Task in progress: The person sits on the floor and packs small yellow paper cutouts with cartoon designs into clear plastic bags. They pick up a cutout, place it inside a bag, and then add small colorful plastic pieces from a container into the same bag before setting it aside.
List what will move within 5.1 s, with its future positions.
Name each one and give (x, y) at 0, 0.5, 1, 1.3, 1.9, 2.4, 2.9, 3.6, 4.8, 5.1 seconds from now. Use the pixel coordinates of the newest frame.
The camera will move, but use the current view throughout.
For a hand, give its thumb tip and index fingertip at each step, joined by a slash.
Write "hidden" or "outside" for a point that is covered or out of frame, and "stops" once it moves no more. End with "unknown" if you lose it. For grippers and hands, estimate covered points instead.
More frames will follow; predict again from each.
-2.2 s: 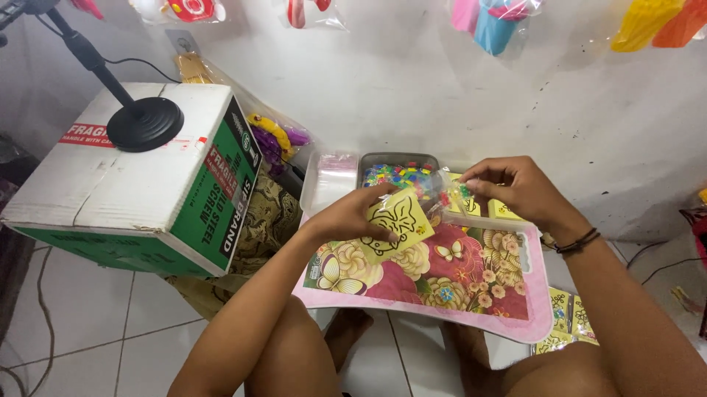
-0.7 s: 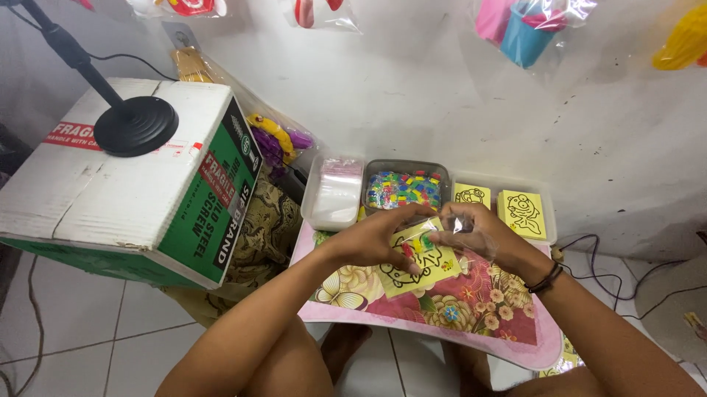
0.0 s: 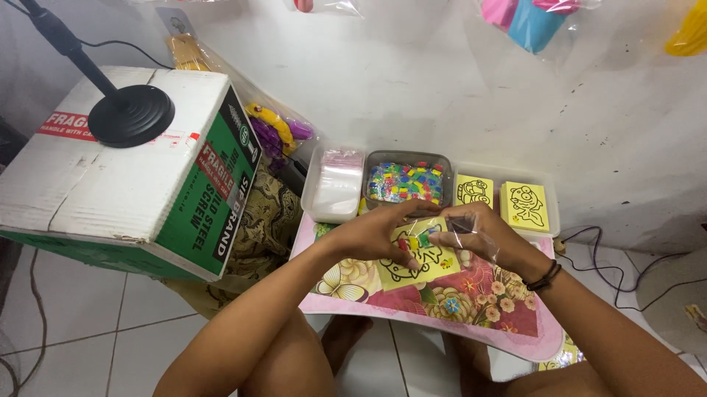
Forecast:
clear bag with yellow fish card: (420, 253) (421, 255) (426, 251) (428, 247) (428, 207) (432, 214) (431, 218) (429, 210) (426, 203) (428, 204)
small bunch of colorful plastic pieces: (414, 241) (420, 243) (419, 241) (419, 239) (412, 206) (415, 211) (415, 214) (414, 206) stops
left hand: (412, 265)/(434, 207) (416, 270)/(439, 212) (416, 268)/(439, 210) (419, 264)/(439, 204) (436, 225)/(422, 187) (437, 235)/(422, 193) (434, 238)/(422, 197) (442, 228)/(423, 189) (439, 215)/(418, 181) (442, 218)/(422, 182)
right hand: (432, 241)/(447, 251) (433, 243)/(436, 249) (429, 244)/(442, 245) (438, 231)/(441, 233) (449, 204)/(452, 220) (448, 208)/(458, 226) (453, 215)/(450, 222) (454, 214)/(449, 209) (447, 225)/(443, 210) (451, 220)/(450, 211)

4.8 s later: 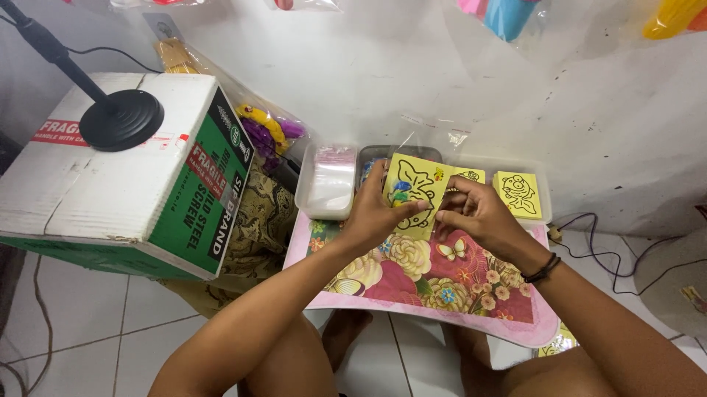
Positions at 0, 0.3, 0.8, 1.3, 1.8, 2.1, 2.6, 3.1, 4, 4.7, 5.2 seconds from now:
clear bag with yellow fish card: (416, 194) (418, 195) (421, 196) (422, 196) (424, 199) (423, 198) (423, 199) (423, 199) (426, 210) stops
small bunch of colorful plastic pieces: (400, 193) (402, 195) (404, 195) (408, 201) (409, 203) (409, 203) (412, 205) (412, 206) (418, 223) (420, 228) (420, 222)
left hand: (428, 206)/(407, 173) (432, 209)/(411, 174) (430, 210)/(412, 174) (426, 223)/(414, 178) (411, 224)/(414, 177) (409, 226)/(415, 178) (415, 228)/(414, 174) (420, 230)/(413, 171) (409, 182)/(408, 176) (397, 190)/(393, 167) (403, 192)/(406, 178)
right hand: (438, 216)/(434, 201) (442, 210)/(441, 202) (443, 203)/(446, 202) (448, 198)/(451, 201) (447, 200)/(447, 200) (446, 200)/(445, 200) (443, 200)/(445, 201) (436, 199)/(447, 203) (452, 204)/(451, 196) (457, 196)/(474, 137) (456, 192)/(456, 167)

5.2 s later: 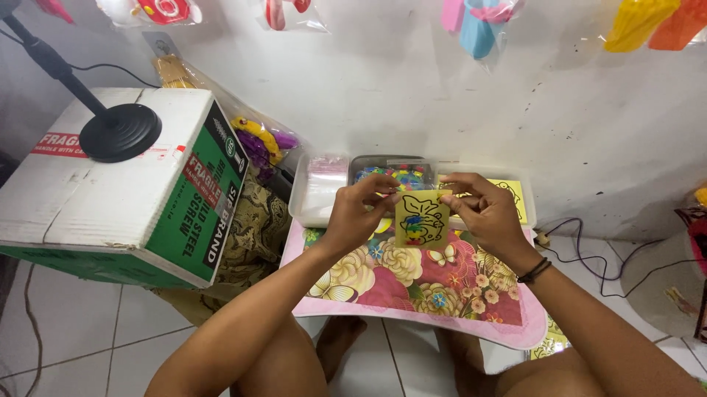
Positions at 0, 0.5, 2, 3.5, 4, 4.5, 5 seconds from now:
clear bag with yellow fish card: (422, 217) (419, 212) (423, 210) (438, 227) (537, 233) (604, 348) outside
small bunch of colorful plastic pieces: (413, 227) (410, 221) (413, 218) (430, 237) (528, 243) (591, 354) outside
left hand: (397, 198)/(400, 185) (399, 192)/(391, 164) (399, 194)/(403, 189) (405, 210)/(406, 209) (411, 227)/(408, 224) (433, 238)/(429, 237) (413, 240)/(410, 241)
right hand: (448, 199)/(447, 175) (445, 197)/(447, 167) (450, 196)/(447, 185) (459, 217)/(464, 210) (557, 216)/(558, 215) (636, 352)/(631, 350) outside

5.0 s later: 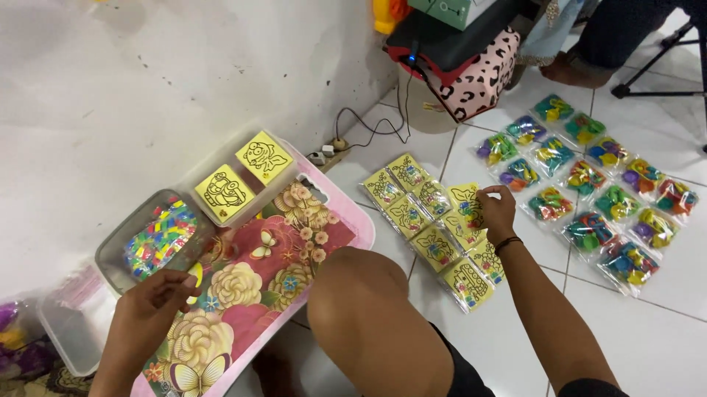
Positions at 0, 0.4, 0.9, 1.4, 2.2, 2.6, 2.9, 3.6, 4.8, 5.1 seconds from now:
clear bag with yellow fish card: (468, 207) (479, 220) (488, 253) (481, 251) (490, 252) (491, 254) (489, 251) (487, 259) hidden hidden
small bunch of colorful plastic pieces: (467, 215) (479, 228) (488, 261) hidden hidden hidden hidden hidden hidden hidden
left hand: (189, 288)/(194, 286) (179, 293)/(182, 291) (174, 290)/(178, 286) (177, 286)/(179, 283) (184, 289)/(188, 285) (184, 289)/(187, 286) (183, 289)/(186, 286) (185, 289)/(190, 283) (128, 296)/(127, 289) (136, 293)/(127, 284)
right hand: (480, 193)/(484, 193) (493, 213)/(490, 204) (503, 249)/(503, 245) (485, 252)/(488, 240) (463, 264)/(473, 250) (462, 265)/(472, 252) (462, 265)/(473, 252) (468, 252)/(473, 250) (213, 272)/(231, 251) (240, 289)/(243, 263)

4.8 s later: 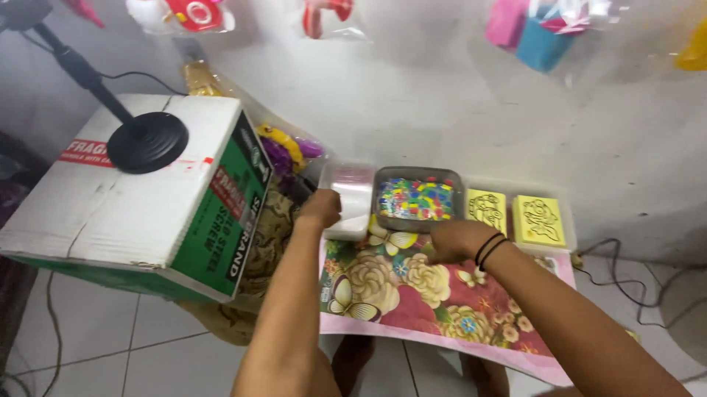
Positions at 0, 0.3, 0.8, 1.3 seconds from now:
empty clear plastic bag: (349, 196) (349, 196) (335, 200) (333, 201)
left hand: (337, 216)/(338, 210) (349, 221)/(347, 209) (338, 224)/(341, 220) (340, 174)/(343, 176)
right hand: (428, 263)/(445, 257) (423, 288)/(433, 269) (435, 294)/(439, 274) (412, 261)/(442, 270)

